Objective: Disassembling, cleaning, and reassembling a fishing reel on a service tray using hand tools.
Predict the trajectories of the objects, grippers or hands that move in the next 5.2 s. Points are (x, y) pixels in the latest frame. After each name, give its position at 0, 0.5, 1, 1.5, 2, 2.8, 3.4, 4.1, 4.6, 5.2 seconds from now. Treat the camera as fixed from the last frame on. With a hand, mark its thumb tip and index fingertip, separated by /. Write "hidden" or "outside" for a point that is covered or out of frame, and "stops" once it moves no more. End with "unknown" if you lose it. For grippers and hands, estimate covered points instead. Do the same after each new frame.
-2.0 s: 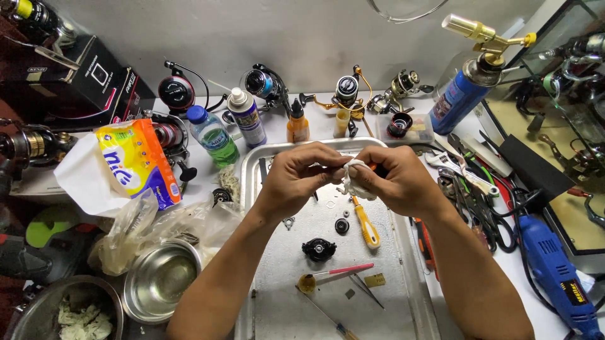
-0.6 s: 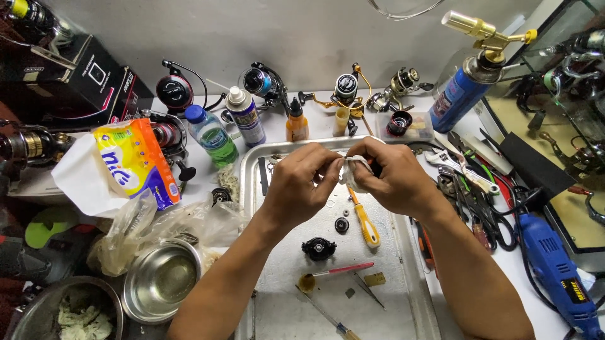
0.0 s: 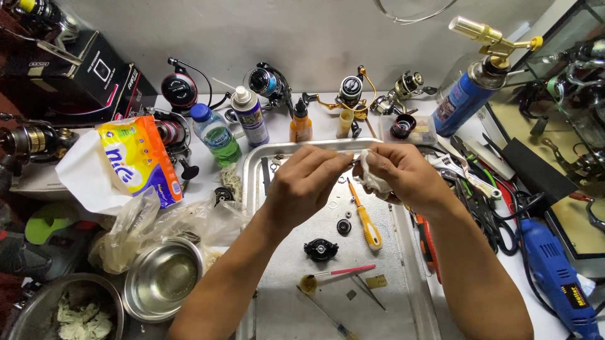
crumpled white tissue: (373, 174) (372, 178) (378, 181) (378, 185) (370, 176) (376, 171) (382, 163) (365, 168) (364, 165) (356, 169)
small black reel bail arm: (354, 161) (352, 170) (356, 175) (355, 175) (352, 168) (356, 159) (354, 159) (346, 150) (346, 161) hidden
orange and black screwdriver: (383, 164) (386, 162) hidden hidden hidden hidden hidden (390, 170) (395, 161) (384, 167)
left hand: (345, 161)/(355, 159) (348, 170)/(355, 161) (347, 169)/(355, 164) (348, 168)/(353, 164) (348, 166)/(355, 159) (344, 160)/(350, 154) (343, 156)/(345, 150) stops
right hand: (366, 156)/(361, 175) (362, 163)/(361, 172) (365, 165)/(362, 178) (368, 165)/(359, 182) (360, 163)/(364, 179) (369, 147)/(371, 177) (377, 150)/(376, 163) (361, 160)/(353, 148) (358, 158)/(358, 151) (355, 169)/(349, 150)

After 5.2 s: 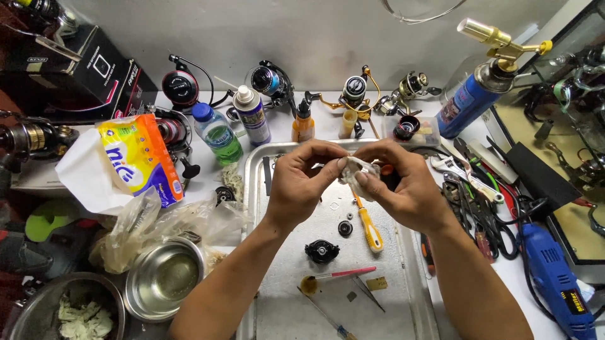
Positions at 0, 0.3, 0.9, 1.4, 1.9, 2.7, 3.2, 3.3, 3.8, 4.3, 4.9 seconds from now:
crumpled white tissue: (359, 175) (365, 185) (365, 191) (365, 188) (375, 175) (370, 178) (373, 179) (373, 181) (371, 176) (369, 178) (375, 190)
orange and black screwdriver: (388, 173) (386, 192) (389, 204) (388, 185) (397, 174) (391, 182) (402, 178) (403, 177) (393, 179) (395, 182) (386, 184)
left hand: (344, 162)/(345, 155) (350, 166)/(355, 164) (346, 177)/(355, 175) (343, 170)/(354, 169) (322, 174)/(341, 178) (346, 167)/(346, 181) (332, 153)/(346, 170) (342, 164)/(351, 169) (349, 170)/(350, 177) (346, 168)/(351, 177) (348, 184)/(343, 186)
right hand: (358, 174)/(352, 155) (368, 155)/(360, 171) (364, 158)/(357, 176) (359, 175)/(357, 173) (356, 170)/(356, 164) (356, 175)/(349, 169) (363, 179)/(361, 171) (365, 182)/(362, 175) (357, 183)/(352, 165) (355, 179)/(350, 160) (352, 184)/(345, 182)

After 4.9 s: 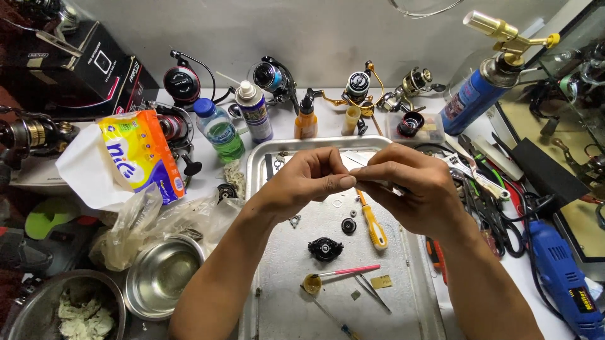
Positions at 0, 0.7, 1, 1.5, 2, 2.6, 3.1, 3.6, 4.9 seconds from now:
crumpled white tissue: (380, 184) (360, 178) (369, 178) (382, 178) (381, 168) (375, 169) (382, 165) (385, 167) (370, 164)
small black reel bail arm: hidden (315, 166) (329, 173) (360, 163) (357, 153) (356, 154) (365, 151) (363, 157) (357, 163)
orange and black screwdriver: (392, 179) (381, 182) (389, 178) (402, 171) (406, 165) hidden hidden hidden hidden
left hand: (352, 179)/(347, 181) (290, 125)/(321, 124) (291, 128)/(339, 125) (359, 174)/(371, 144) (357, 162)/(357, 149) (359, 163)/(356, 146) (359, 161)/(362, 146) (364, 171)/(365, 146) (351, 171)/(358, 154)
right hand: (357, 179)/(350, 176) (343, 180)/(341, 171) (337, 183)/(328, 180) (369, 168)/(367, 166) (367, 159)/(365, 151) (360, 160)/(362, 156) (371, 154)/(370, 156) (369, 161)/(364, 160) (368, 168)/(359, 175)

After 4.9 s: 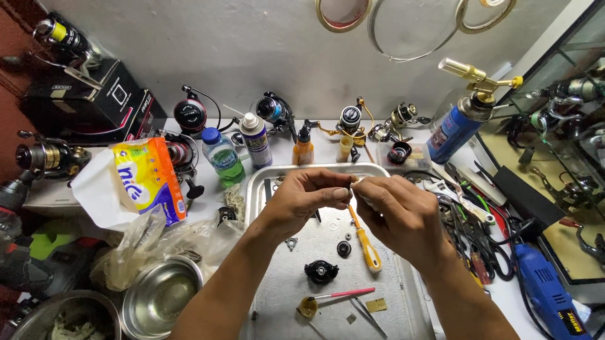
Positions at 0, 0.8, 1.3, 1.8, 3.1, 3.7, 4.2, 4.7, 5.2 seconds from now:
crumpled white tissue: (360, 185) (361, 189) (353, 183) (362, 201) (372, 200) (300, 316) outside outside outside
small black reel bail arm: (350, 185) (348, 181) (346, 182) (351, 188) (353, 190) (336, 180) (338, 190) (347, 190) (349, 190)
orange and black screwdriver: hidden (387, 192) (388, 193) (388, 194) (384, 190) hidden hidden (393, 208) (387, 201)
left hand: (345, 192)/(351, 177) (346, 189)/(348, 174) (344, 186)/(347, 176) (346, 193)/(353, 187) (347, 194)/(355, 184) (328, 180)/(343, 166) (331, 192)/(344, 180) (338, 188)/(347, 166) (344, 188)/(349, 163)
right hand: (359, 188)/(351, 194) (354, 183)/(352, 178) (352, 188)/(348, 185) (357, 198)/(353, 192) (357, 195)/(357, 194) (301, 314)/(305, 305) outside/(289, 317) (353, 212)/(359, 174) (352, 201)/(350, 179)

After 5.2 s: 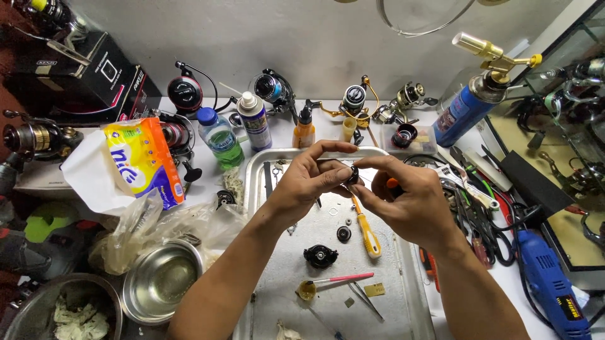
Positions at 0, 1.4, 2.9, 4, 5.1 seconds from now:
small black reel bail arm: (353, 175) (365, 200) (391, 183) (359, 210) (351, 200)
black reel rotor: (320, 256) (320, 256) (323, 253) (346, 215) (337, 193)
orange and black screwdriver: (393, 187) (403, 212) (431, 196) hidden (390, 210)
left hand: (347, 172)/(353, 147) (349, 225)/(346, 213) (318, 262)/(321, 244) (339, 214)/(354, 205) (346, 207)/(345, 189)
right hand: (356, 187)/(355, 164) (363, 215)/(367, 192) (386, 194)/(396, 173) (363, 227)/(361, 203) (351, 215)/(356, 193)

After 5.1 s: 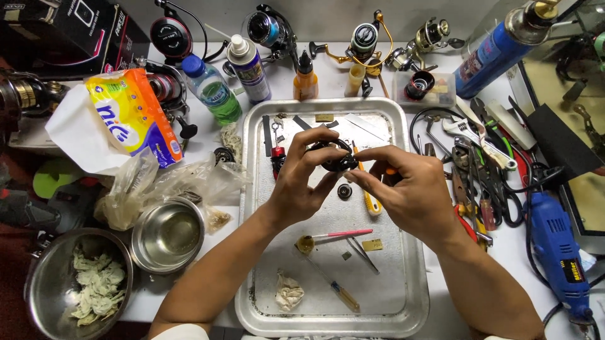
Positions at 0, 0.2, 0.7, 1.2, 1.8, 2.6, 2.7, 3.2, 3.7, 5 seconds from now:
small black reel bail arm: (349, 163) (350, 164) (355, 171) (355, 171) (352, 168) (341, 166) (340, 166) (348, 168) (341, 167) (313, 142)
black reel rotor: (333, 156) (333, 158) (344, 172) (347, 174) (343, 176) (335, 174) (335, 174) (335, 173) (335, 173) (311, 152)
orange and black screwdriver: (390, 176) (391, 179) hidden hidden hidden hidden hidden hidden (371, 177) hidden
left hand: (344, 170)/(342, 152) (342, 171)/(349, 153) (349, 181)/(359, 159) (343, 178)/(363, 158) (336, 168)/(353, 159) (328, 162)/(346, 156) (327, 162)/(345, 156) (351, 189)/(352, 151) (349, 191)/(349, 150) (312, 157)/(325, 137)
right hand: (348, 180)/(354, 156) (350, 170)/(354, 158) (361, 182)/(366, 182) (359, 180)/(362, 178) (353, 172)/(359, 188) (344, 164)/(350, 186) (345, 165)/(351, 186) (351, 168)/(358, 184) (346, 174)/(352, 184) (398, 173)/(394, 171)

